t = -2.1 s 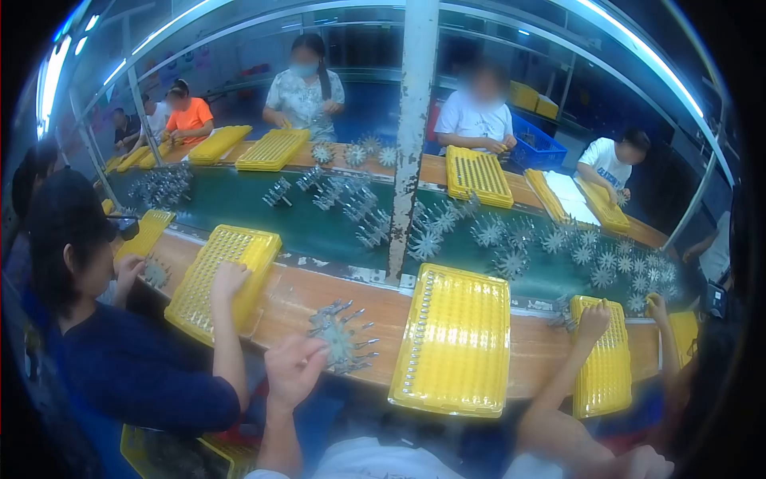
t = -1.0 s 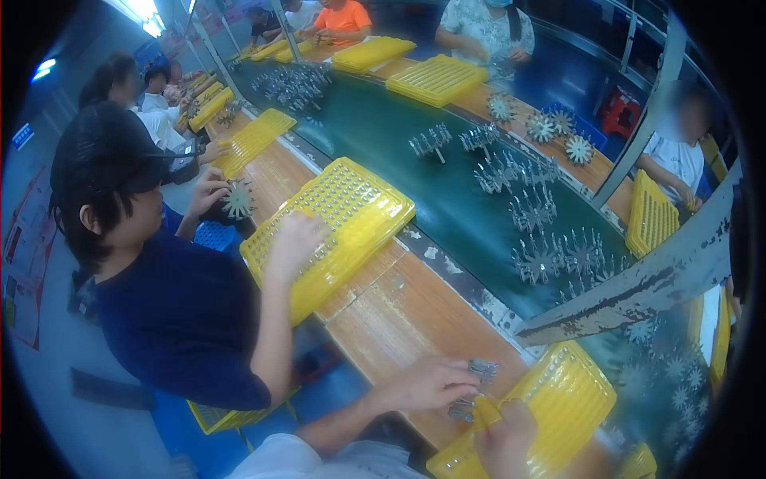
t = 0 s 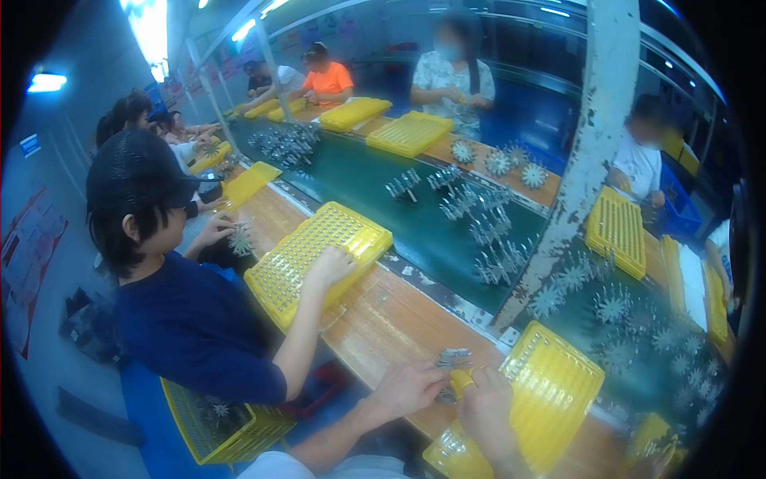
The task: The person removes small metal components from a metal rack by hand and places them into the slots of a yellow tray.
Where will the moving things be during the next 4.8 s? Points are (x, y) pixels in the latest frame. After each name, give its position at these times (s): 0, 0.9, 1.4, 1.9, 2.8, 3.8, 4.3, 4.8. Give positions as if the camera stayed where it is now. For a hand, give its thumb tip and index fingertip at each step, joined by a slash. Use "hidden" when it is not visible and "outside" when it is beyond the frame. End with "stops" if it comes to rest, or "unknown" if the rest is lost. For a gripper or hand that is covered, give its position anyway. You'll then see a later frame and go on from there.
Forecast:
star-shaped metal rack: (452, 374) (456, 381) (462, 376) (451, 375) (428, 383) (444, 398) (459, 403) (449, 426)
left hand: (442, 383)/(446, 374) (438, 384)/(444, 379) (447, 382)/(452, 375) (442, 380)/(447, 371) (409, 393)/(416, 385) (431, 402)/(437, 400) (444, 407)/(449, 404) (432, 427)/(437, 421)
right hand: (459, 395)/(461, 388) (553, 351)/(554, 348) (550, 349)/(549, 345) (471, 395)/(475, 382) (431, 405)/(433, 394) (555, 366)/(556, 361) (559, 370)/(559, 365) (498, 442)/(506, 426)

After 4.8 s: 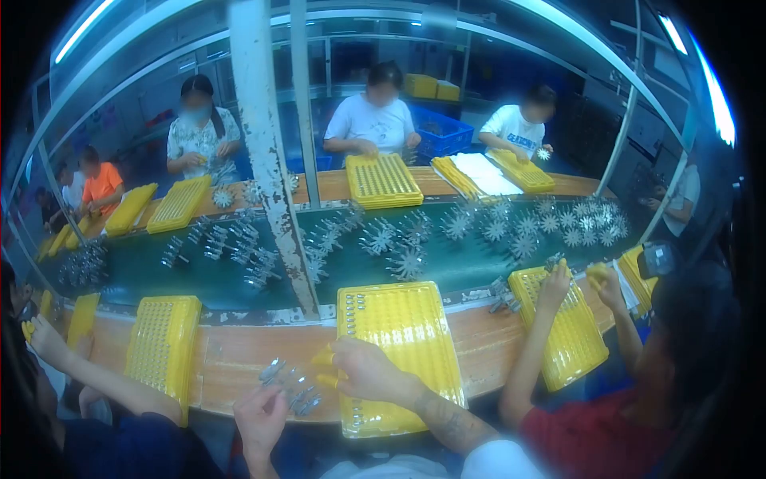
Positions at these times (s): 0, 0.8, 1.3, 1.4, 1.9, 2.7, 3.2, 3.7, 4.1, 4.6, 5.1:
star-shaped metal rack: (288, 388) (284, 432) (293, 413) (296, 407) (298, 392) (285, 371) (283, 371) (295, 382) (293, 375) (295, 377) (296, 382)
small silver metal component: hidden hidden hidden hidden hidden hidden hidden (305, 367) (378, 313) hidden hidden
left hand: (278, 396)/(277, 390) (269, 438)/(269, 431) (278, 420)/(277, 412) (284, 413)/(282, 406) (296, 395)/(293, 386) (285, 376)/(280, 361) (288, 389)/(284, 378) (291, 393)/(291, 387) (284, 385)/(284, 379) (287, 387)/(287, 379) (286, 393)/(285, 387)
right hand: (331, 375)/(325, 361) (399, 410)/(404, 404) (402, 424)/(408, 417) (405, 425)/(411, 418) (351, 411)/(345, 392) (323, 383)/(302, 370) (315, 388)/(302, 376) (340, 378)/(339, 373) (387, 316)/(385, 311) (381, 321)/(379, 319) (377, 324)/(376, 323)

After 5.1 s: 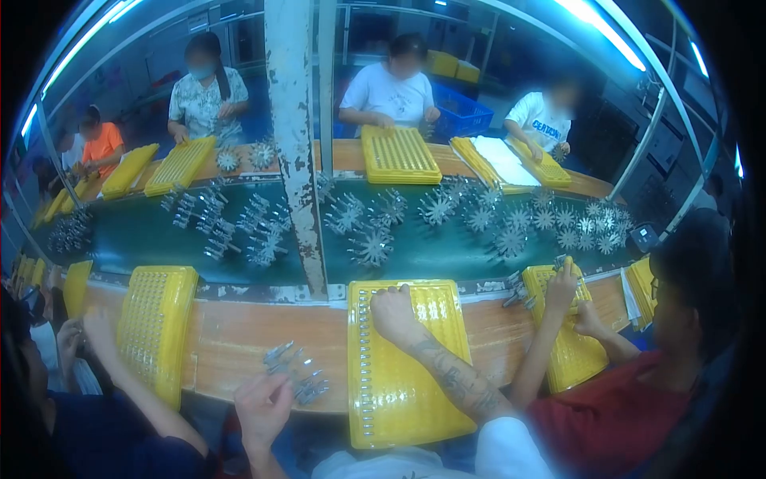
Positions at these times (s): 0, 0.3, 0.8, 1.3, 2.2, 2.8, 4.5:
star-shaped metal rack: (296, 374) (298, 373) (305, 376) (320, 379) (340, 375) (356, 372) (384, 416)
left hand: (284, 385)/(284, 378) (288, 382)/(287, 374) (299, 382)/(299, 373) (306, 387)/(303, 376) (331, 382)/(330, 376) (348, 380)/(347, 374) (441, 450)/(461, 450)
right hand: (380, 312)/(379, 311) (361, 346)/(355, 337) (335, 389)/(328, 382) (336, 386)/(327, 374) (426, 305)/(424, 300) (423, 317)/(420, 316) (421, 373)/(419, 363)

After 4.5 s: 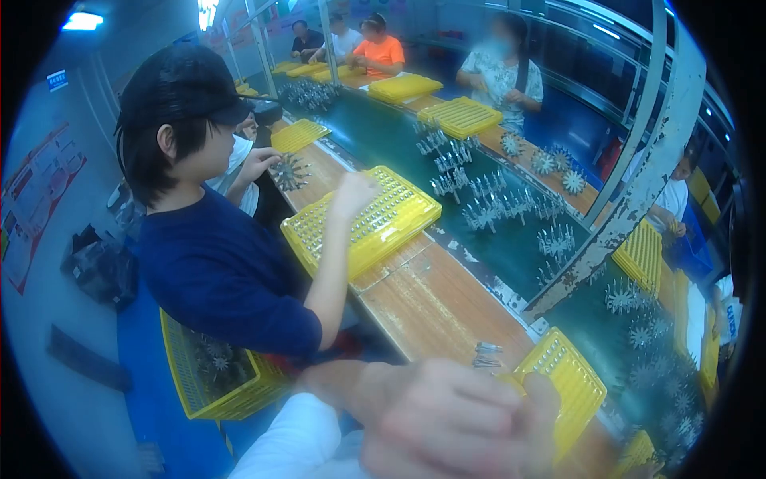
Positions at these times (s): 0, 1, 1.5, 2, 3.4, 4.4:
star-shaped metal rack: (487, 363) (502, 392) (492, 397) (462, 377) (471, 360) (479, 371)
left hand: (480, 433)/(495, 442) (482, 412)/(493, 407) (480, 411)/(487, 397) (452, 389)/(456, 381) (459, 370)/(463, 366) (471, 388)/(473, 379)
right hand: (503, 399)/(510, 390) (518, 422)/(514, 400) (508, 418)/(504, 406) (573, 387)/(580, 383) (476, 392)/(479, 380) (485, 399)/(487, 389)

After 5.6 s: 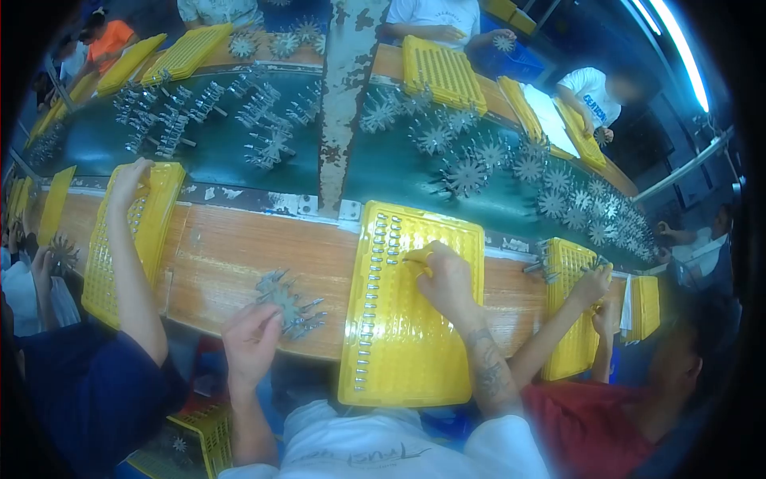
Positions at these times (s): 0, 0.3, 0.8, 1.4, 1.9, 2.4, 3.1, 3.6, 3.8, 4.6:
star-shaped metal rack: (287, 307) (296, 302) (298, 299) (283, 313) (275, 323) (277, 321) (280, 307) (268, 295) (262, 289) (288, 286)
left hand: (277, 320)/(275, 310) (284, 314)/(284, 305) (284, 309)/(284, 302) (275, 316)/(277, 307) (258, 335)/(256, 321) (278, 334)/(276, 324) (276, 315)/(275, 301) (268, 306)/(274, 288) (259, 301)/(264, 284) (280, 305)/(282, 294)
right hand: (420, 268)/(422, 265) (402, 278)/(399, 273) (402, 275)/(400, 273) (316, 332)/(313, 325) (309, 342)/(297, 325) (307, 344)/(296, 325) (276, 312)/(264, 294) (134, 79)/(137, 60) (189, 206)/(179, 188) (443, 308)/(441, 299)

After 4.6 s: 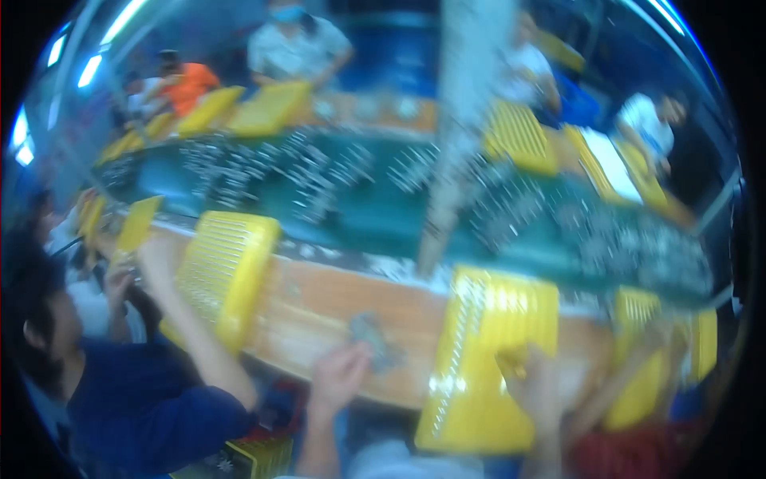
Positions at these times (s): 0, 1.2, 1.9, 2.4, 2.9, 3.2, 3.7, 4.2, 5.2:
star-shaped metal rack: (372, 342) (376, 360) (366, 350) (365, 351) (375, 367) (376, 391) (406, 440) (416, 450) hidden
left hand: (364, 358)/(366, 348) (367, 371)/(368, 363) (359, 362)/(360, 351) (353, 363)/(355, 352) (367, 368)/(370, 356) (372, 395)/(375, 384) (389, 452)/(391, 434) (411, 455)/(414, 448) unknown
right hand: (505, 365)/(505, 357) (498, 365)/(499, 357) (481, 475)/(478, 470) (490, 471)/(495, 463) (410, 423)/(406, 401) (406, 424)/(393, 412) (430, 451)/(418, 446) (446, 461)/(434, 451) unknown

